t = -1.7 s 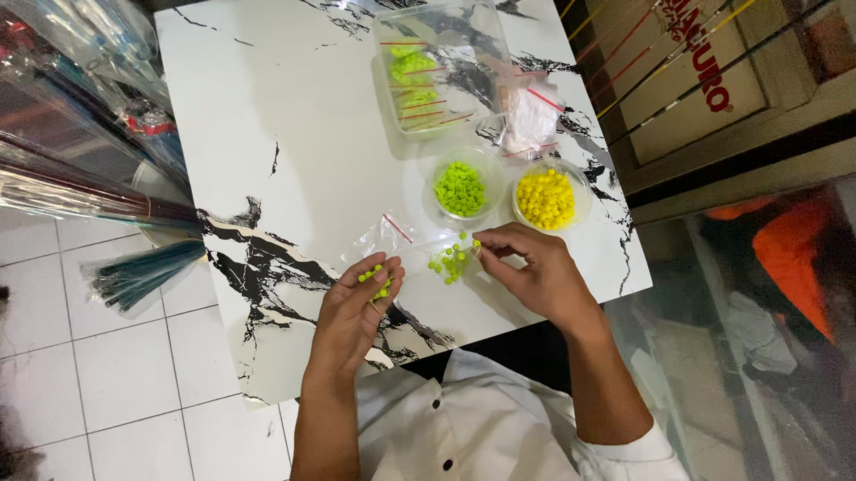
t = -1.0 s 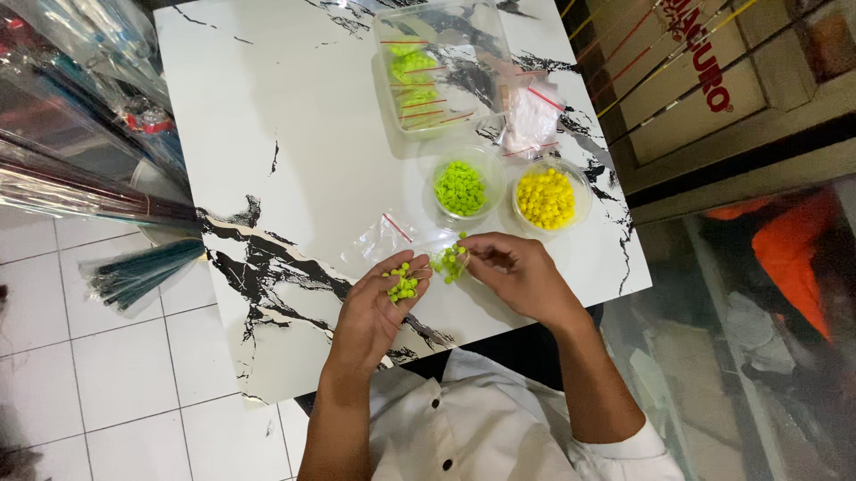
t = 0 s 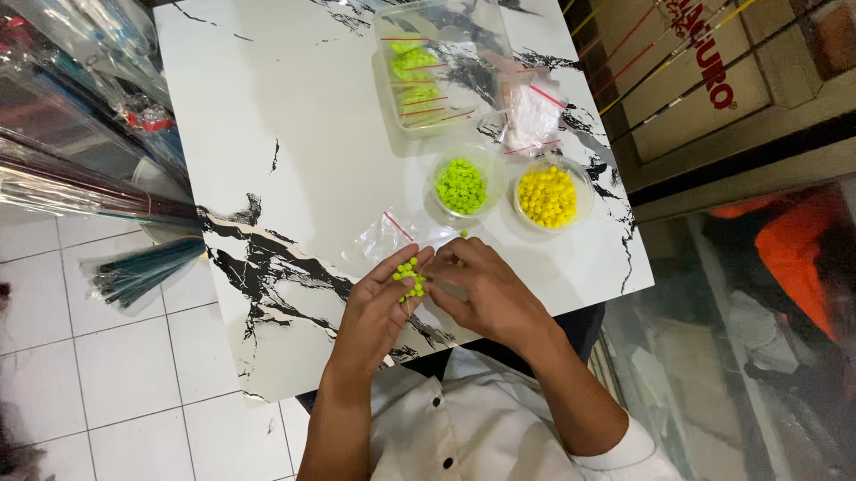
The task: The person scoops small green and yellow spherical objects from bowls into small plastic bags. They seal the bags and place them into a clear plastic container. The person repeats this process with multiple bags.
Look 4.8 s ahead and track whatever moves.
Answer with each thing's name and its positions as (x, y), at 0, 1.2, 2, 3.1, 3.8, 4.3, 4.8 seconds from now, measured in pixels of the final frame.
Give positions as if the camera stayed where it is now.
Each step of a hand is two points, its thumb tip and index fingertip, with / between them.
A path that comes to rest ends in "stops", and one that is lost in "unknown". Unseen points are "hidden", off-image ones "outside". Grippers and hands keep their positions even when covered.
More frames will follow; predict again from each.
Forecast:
handful of green beads: (409, 279) (400, 270) (415, 284) (376, 279) (459, 180) hidden hidden
left hand: (414, 280)/(415, 244) (402, 274)/(407, 242) (426, 282)/(430, 259) (377, 268)/(383, 247) (458, 161)/(462, 146) (439, 137)/(460, 138) (410, 242)/(361, 206)
right hand: (426, 286)/(421, 281) (419, 302)/(411, 276) (435, 280)/(414, 270) (463, 271)/(451, 254) (504, 215)/(491, 201) (497, 203)/(486, 191) (443, 243)/(432, 239)

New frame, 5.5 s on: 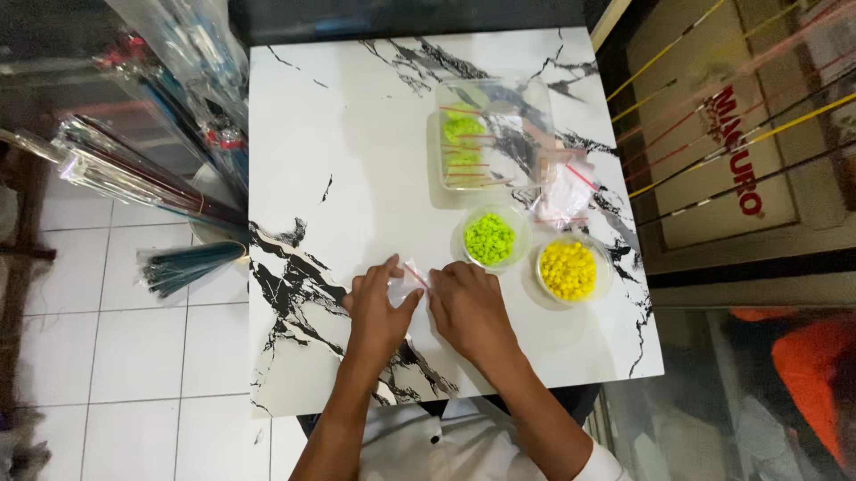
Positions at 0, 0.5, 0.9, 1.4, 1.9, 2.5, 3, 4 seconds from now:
small clear zip bag with red strip: (408, 279) (411, 282) (411, 283) (415, 283) (416, 291) (415, 288) (416, 289) (404, 296)
left hand: (418, 291)/(399, 262) (422, 292)/(415, 271) (418, 287)/(413, 271) (411, 287)/(406, 270) (407, 282)/(396, 262) (401, 284)/(409, 267) (403, 279)/(407, 265) (422, 300)/(409, 271)
right hand: (434, 295)/(431, 287) (428, 293)/(427, 289) (427, 293)/(425, 279) (427, 285)/(420, 265) (436, 286)/(430, 266) (435, 283)/(435, 268) (436, 286)/(431, 272) (430, 287)/(423, 285)

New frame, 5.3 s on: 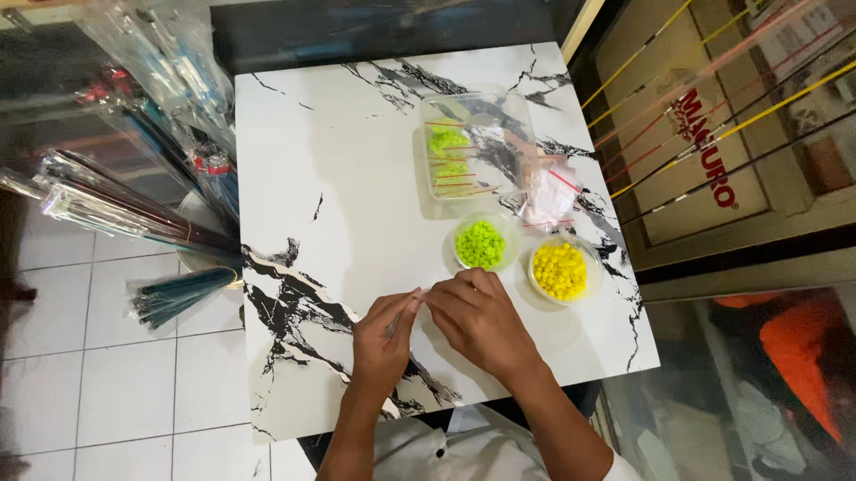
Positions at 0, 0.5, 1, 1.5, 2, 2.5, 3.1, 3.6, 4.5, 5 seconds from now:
small clear zip bag with red strip: (408, 309) (418, 316) (415, 322) (412, 316) (418, 334) (418, 334) (427, 327) (436, 323) (418, 323) (433, 321)
small batch of green beads: (459, 345) (459, 345) (459, 345) (459, 345) (459, 345) (459, 345) (459, 345) (459, 345) (460, 326) (471, 328)
left hand: (414, 308)/(422, 290) (406, 302)/(422, 285) (416, 306)/(424, 285) (405, 309)/(413, 297) (413, 316)/(415, 320) (397, 320)/(424, 311) (415, 325)/(422, 316) (430, 323)/(433, 305) (402, 319)/(414, 301) (416, 320)/(426, 300)
right hand: (431, 305)/(422, 296) (430, 308)/(424, 306) (425, 319)/(426, 321) (473, 310)/(455, 298) (429, 337)/(425, 326) (442, 334)/(432, 336) (444, 336)/(438, 342) (450, 341)/(443, 340) (463, 327)/(452, 319) (469, 311)/(455, 292)

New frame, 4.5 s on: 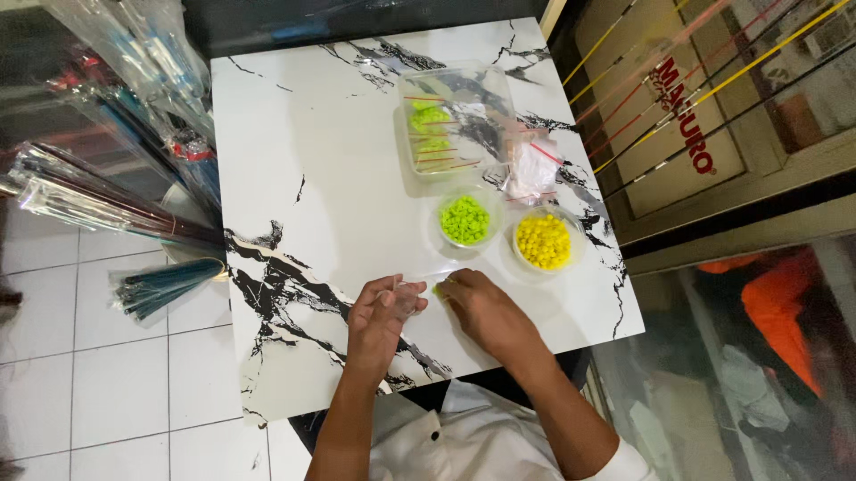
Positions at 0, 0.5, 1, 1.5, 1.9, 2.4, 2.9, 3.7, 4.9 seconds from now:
small clear zip bag with red strip: (404, 298) (418, 295) (426, 289) (427, 288) (429, 284) (430, 284) (428, 284) (420, 286) (423, 290)
small batch of green beads: (440, 290) (444, 274) (434, 273) (434, 277) (432, 273) (430, 280) (428, 281) (420, 283) hidden
left hand: (387, 294)/(398, 277) (401, 295)/(411, 276) (418, 297)/(421, 274) (415, 294)/(416, 272) (419, 293)/(420, 271) (419, 290)/(422, 269) (413, 288)/(417, 268) (412, 283)/(419, 261) (416, 288)/(420, 272)
right hand: (448, 301)/(437, 293) (450, 277)/(435, 259) (439, 283)/(424, 272) (438, 286)/(416, 267) (454, 276)/(425, 251) (453, 280)/(422, 259) (447, 282)/(423, 267) (427, 282)/(421, 282) (430, 293)/(425, 291)

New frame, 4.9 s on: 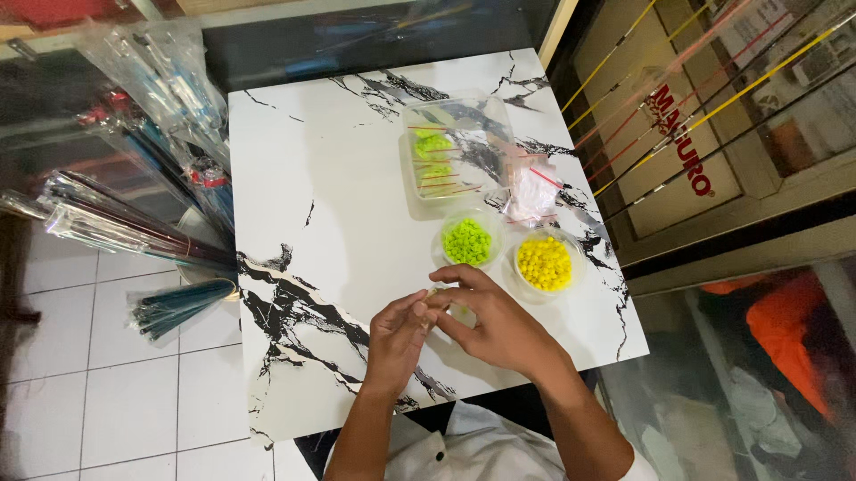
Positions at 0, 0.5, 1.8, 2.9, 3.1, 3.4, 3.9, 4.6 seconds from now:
small clear zip bag with red strip: (427, 310) (406, 314) (402, 314) (413, 317) stops
left hand: (420, 308)/(424, 292) (389, 309)/(395, 300) (383, 309)/(390, 303) (400, 312)/(407, 300) stops
right hand: (432, 314)/(428, 311) (464, 312)/(450, 291) (448, 314)/(439, 309) (433, 307)/(418, 305) (428, 316)/(417, 312) (437, 321)/(425, 286) (445, 310)/(432, 295) (428, 312)/(418, 307)

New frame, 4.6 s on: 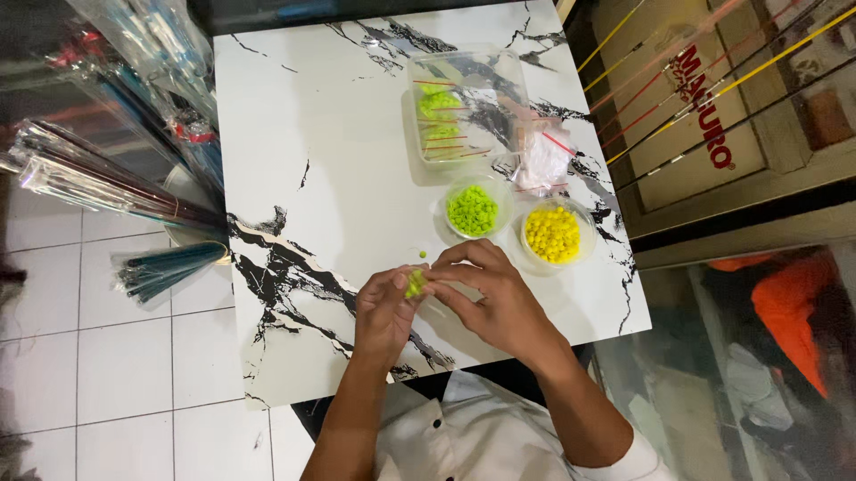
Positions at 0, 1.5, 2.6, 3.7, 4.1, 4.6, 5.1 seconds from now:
small clear zip bag with red strip: (413, 287) (386, 300) (392, 292) (418, 290) (422, 288) (429, 279) (434, 281)
small batch of green beads: (415, 285) (386, 309) (391, 299) (415, 299) (420, 298) (428, 281) (432, 282)
left hand: (400, 278)/(404, 270) (373, 290)/(386, 269) (382, 288)/(395, 264) (404, 283)/(421, 260) (408, 284)/(425, 260) (421, 286)/(426, 264) (427, 283)/(431, 263)
right hand: (432, 283)/(421, 277) (443, 279)/(430, 262) (424, 273)/(412, 262) (448, 271)/(436, 256) (446, 275)/(438, 257) (455, 281)/(439, 241) (452, 289)/(438, 276)

